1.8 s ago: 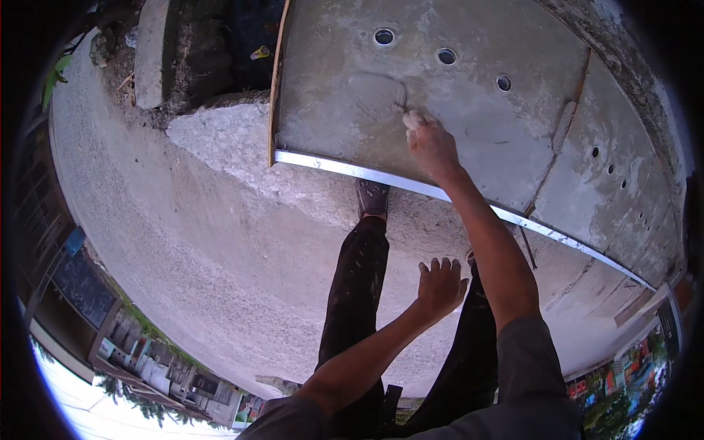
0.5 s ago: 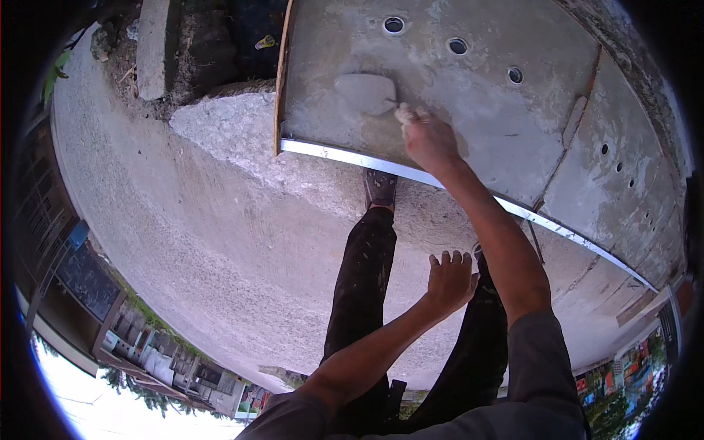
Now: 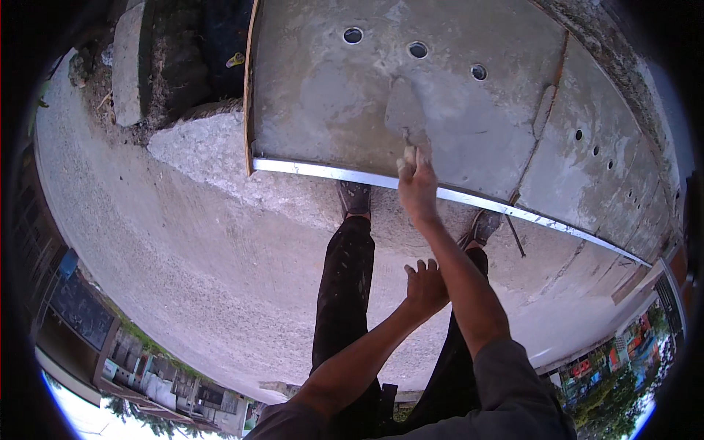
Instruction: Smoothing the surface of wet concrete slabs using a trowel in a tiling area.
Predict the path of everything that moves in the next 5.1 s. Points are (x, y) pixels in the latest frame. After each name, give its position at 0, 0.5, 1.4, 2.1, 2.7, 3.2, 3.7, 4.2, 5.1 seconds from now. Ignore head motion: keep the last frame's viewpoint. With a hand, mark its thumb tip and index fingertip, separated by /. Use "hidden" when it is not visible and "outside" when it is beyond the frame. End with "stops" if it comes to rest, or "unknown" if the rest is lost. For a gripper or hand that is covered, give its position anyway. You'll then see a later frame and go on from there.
pointed cement trowel: (405, 112) (357, 100) (427, 173) (425, 173) (454, 149) (471, 134) (378, 137) (337, 140) (313, 61)
left hand: (453, 285)/(440, 264) (453, 288)/(439, 266) outside (391, 12)/outside (438, 75)/(429, 37) (460, 203)/(435, 165) (459, 275)/(445, 252) (459, 269)/(443, 246) (460, 257)/(443, 233)
right hand: (405, 160)/(409, 149) (373, 145)/(379, 134) (436, 222)/(447, 202) (432, 222)/(445, 201) (453, 196)/(467, 178) (468, 176)/(478, 163) (411, 165)/(410, 147) (378, 147)/(368, 134) (353, 74)/(347, 61)

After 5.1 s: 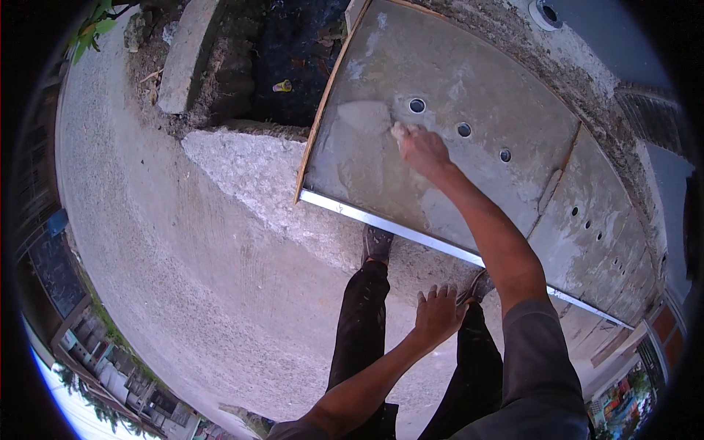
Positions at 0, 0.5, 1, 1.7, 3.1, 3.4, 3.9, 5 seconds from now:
pointed cement trowel: (372, 119) (365, 159) (357, 169) (366, 116) (370, 112) (349, 169) (404, 61) (418, 161)
right hand: (403, 139)/(399, 126) (398, 175)/(392, 164) (393, 178)/(389, 170) (408, 137)/(402, 126) (417, 126)/(414, 119) (382, 179)/(376, 169) (427, 78)/(432, 75) (427, 198)/(430, 188)

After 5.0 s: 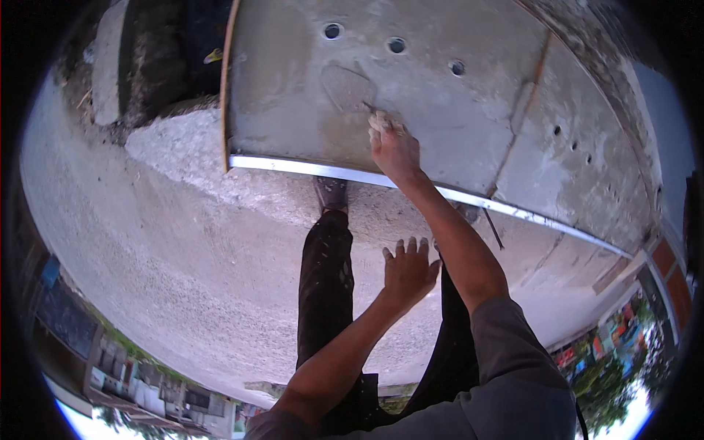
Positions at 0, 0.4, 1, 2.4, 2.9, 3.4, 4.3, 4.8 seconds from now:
pointed cement trowel: (353, 92) (452, 129) (383, 118) (495, 91) outside outside (500, 24) (526, 43)
left hand: (436, 264)/(422, 241) (426, 277)/(413, 255) (424, 279)/(410, 258) (430, 263)/(414, 243) (437, 249)/(418, 229) (429, 241)/(412, 220) (434, 248)/(418, 226) (436, 248)/(418, 227)
right hand: (372, 132)/(374, 119) (445, 169)/(447, 159) (398, 157)/(400, 143) (488, 121)/(489, 120) (406, 27)/(405, 21) outside (501, 46)/(501, 46) (517, 56)/(512, 63)

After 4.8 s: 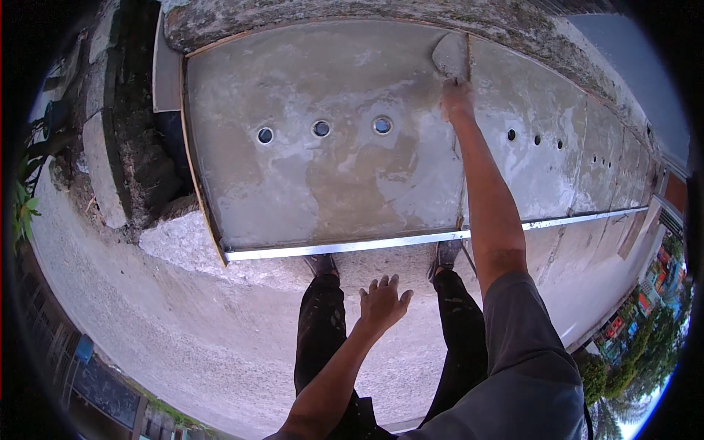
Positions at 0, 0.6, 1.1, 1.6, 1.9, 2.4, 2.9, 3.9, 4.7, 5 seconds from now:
pointed cement trowel: (452, 59) (321, 52) (228, 73) (234, 177) (257, 204) (448, 220) (534, 287) (521, 366) (513, 359) (537, 335)
left hand: (410, 293)/(394, 277) (404, 290)/(390, 273) (400, 284)/(385, 269) (402, 295)/(387, 279) (401, 298)/(387, 280) (379, 311)/(370, 295) (322, 383)/(303, 371) (349, 372)/(337, 364) (416, 362)/(396, 359) (426, 384)/(407, 377)
right hand: (447, 78)/(446, 85) (310, 76)/(311, 80) (239, 98)/(245, 96) (260, 196)/(259, 187) (296, 227)/(289, 215) (462, 250)/(462, 235) (531, 307)/(527, 302) (517, 370)/(509, 375) (506, 367)/(502, 370) (528, 347)/(526, 350)

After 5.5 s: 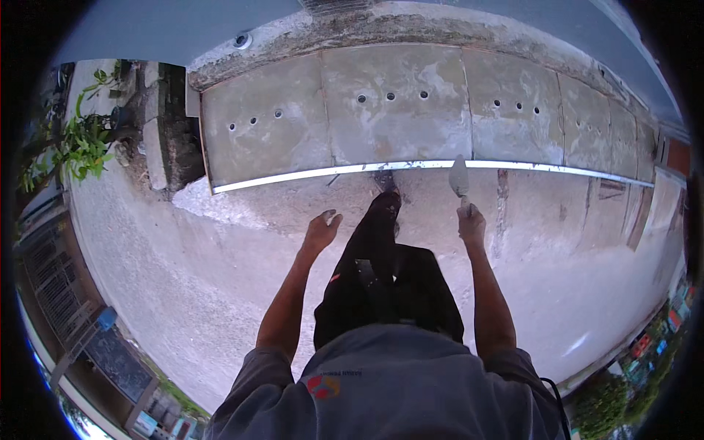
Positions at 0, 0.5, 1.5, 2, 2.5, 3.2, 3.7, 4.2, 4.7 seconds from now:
pointed cement trowel: (460, 181) (386, 85) (352, 59) (345, 60) (384, 57) (454, 60) (355, 64) (339, 67) (339, 71)
left hand: (340, 214)/(334, 209) (431, 180)/(427, 179) (443, 177)/(438, 176) (440, 169)/(434, 170) (443, 172)/(436, 172) (445, 174)/(436, 174) (445, 171)/(437, 172) stops
right hand: (460, 206)/(464, 212) (396, 108)/(396, 102) (359, 76)/(362, 75) (351, 76)/(354, 74) (389, 76)/(393, 74) (454, 74)/(456, 79) (368, 80)/(370, 79) (347, 85)/(346, 78) (348, 87)/(349, 81)

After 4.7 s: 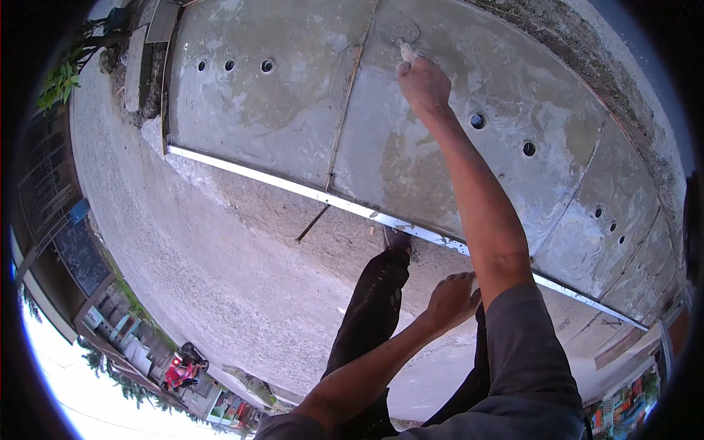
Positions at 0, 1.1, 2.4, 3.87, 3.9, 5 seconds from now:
pointed cement trowel: (398, 29) (372, 151) (592, 246) (625, 178) (625, 176) (592, 231)
left hand: (482, 291)/(476, 277) (479, 307)/(472, 300) (477, 294)/(473, 275) (456, 348)/(445, 332) (453, 350)/(442, 334) (450, 387)/(444, 373)
right hand: (402, 64)/(408, 54) (399, 188)/(404, 171) (577, 277)/(576, 271) (613, 203)/(609, 202) (609, 201)/(604, 199) (580, 253)/(578, 252)

